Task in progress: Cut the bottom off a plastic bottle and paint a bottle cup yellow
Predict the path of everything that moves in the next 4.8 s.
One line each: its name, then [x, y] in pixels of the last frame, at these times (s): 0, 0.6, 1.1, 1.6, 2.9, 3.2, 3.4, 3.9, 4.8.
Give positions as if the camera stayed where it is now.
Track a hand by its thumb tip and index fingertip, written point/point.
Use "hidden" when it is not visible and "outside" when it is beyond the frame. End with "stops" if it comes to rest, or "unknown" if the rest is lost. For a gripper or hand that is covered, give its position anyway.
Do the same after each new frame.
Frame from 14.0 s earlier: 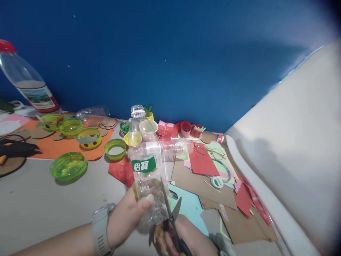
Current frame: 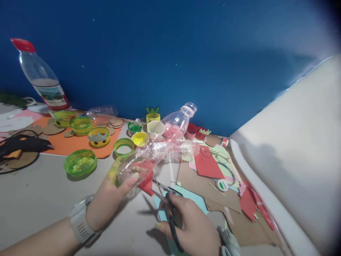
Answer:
clear uncapped plastic bottle: [156, 148] [157, 155] [174, 171] [180, 153] [178, 166] [173, 166] [178, 169] [176, 176] [176, 164]
black-handled scissors: [168, 206] [173, 202] [183, 209] [194, 216] [196, 217] [195, 217] [195, 219] [196, 218] [194, 216]
left hand: [138, 170]/[137, 156] [144, 176]/[139, 153] [153, 196]/[150, 168] [164, 193]/[159, 156] [166, 171]/[163, 183] [164, 175]/[152, 160] [162, 175]/[150, 157] [171, 191]/[159, 170] [166, 174]/[158, 162]
right hand: [158, 224]/[171, 218] [161, 223]/[181, 216] unknown

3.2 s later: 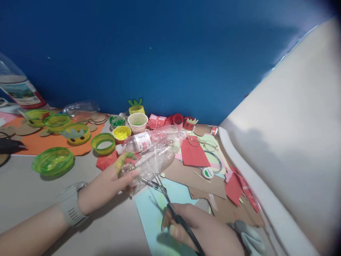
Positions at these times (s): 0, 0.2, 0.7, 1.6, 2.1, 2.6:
clear uncapped plastic bottle: [153, 158] [157, 161] [156, 167] [152, 155] [161, 165] [156, 162]
black-handled scissors: [171, 206] [170, 208] [169, 207] [167, 205] [175, 208] [171, 215]
left hand: [139, 167]/[133, 154] [136, 167]/[130, 151] [148, 183]/[140, 163] [139, 166]/[136, 155] [146, 178]/[141, 169] [144, 173]/[139, 160]
right hand: [159, 229]/[170, 233] [157, 232]/[169, 238] [161, 222]/[173, 233] [157, 228]/[173, 233] [172, 223]/[180, 239] [167, 229]/[178, 251]

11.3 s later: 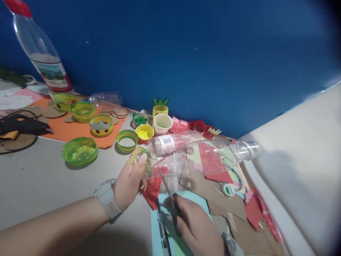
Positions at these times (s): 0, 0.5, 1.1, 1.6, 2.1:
clear uncapped plastic bottle: hidden [195, 159] [188, 156] [183, 156] [186, 158]
right hand: [173, 213]/[169, 213] [175, 212]/[173, 220] [172, 206]/[176, 218] [177, 206]/[181, 216] [175, 209]/[177, 215]

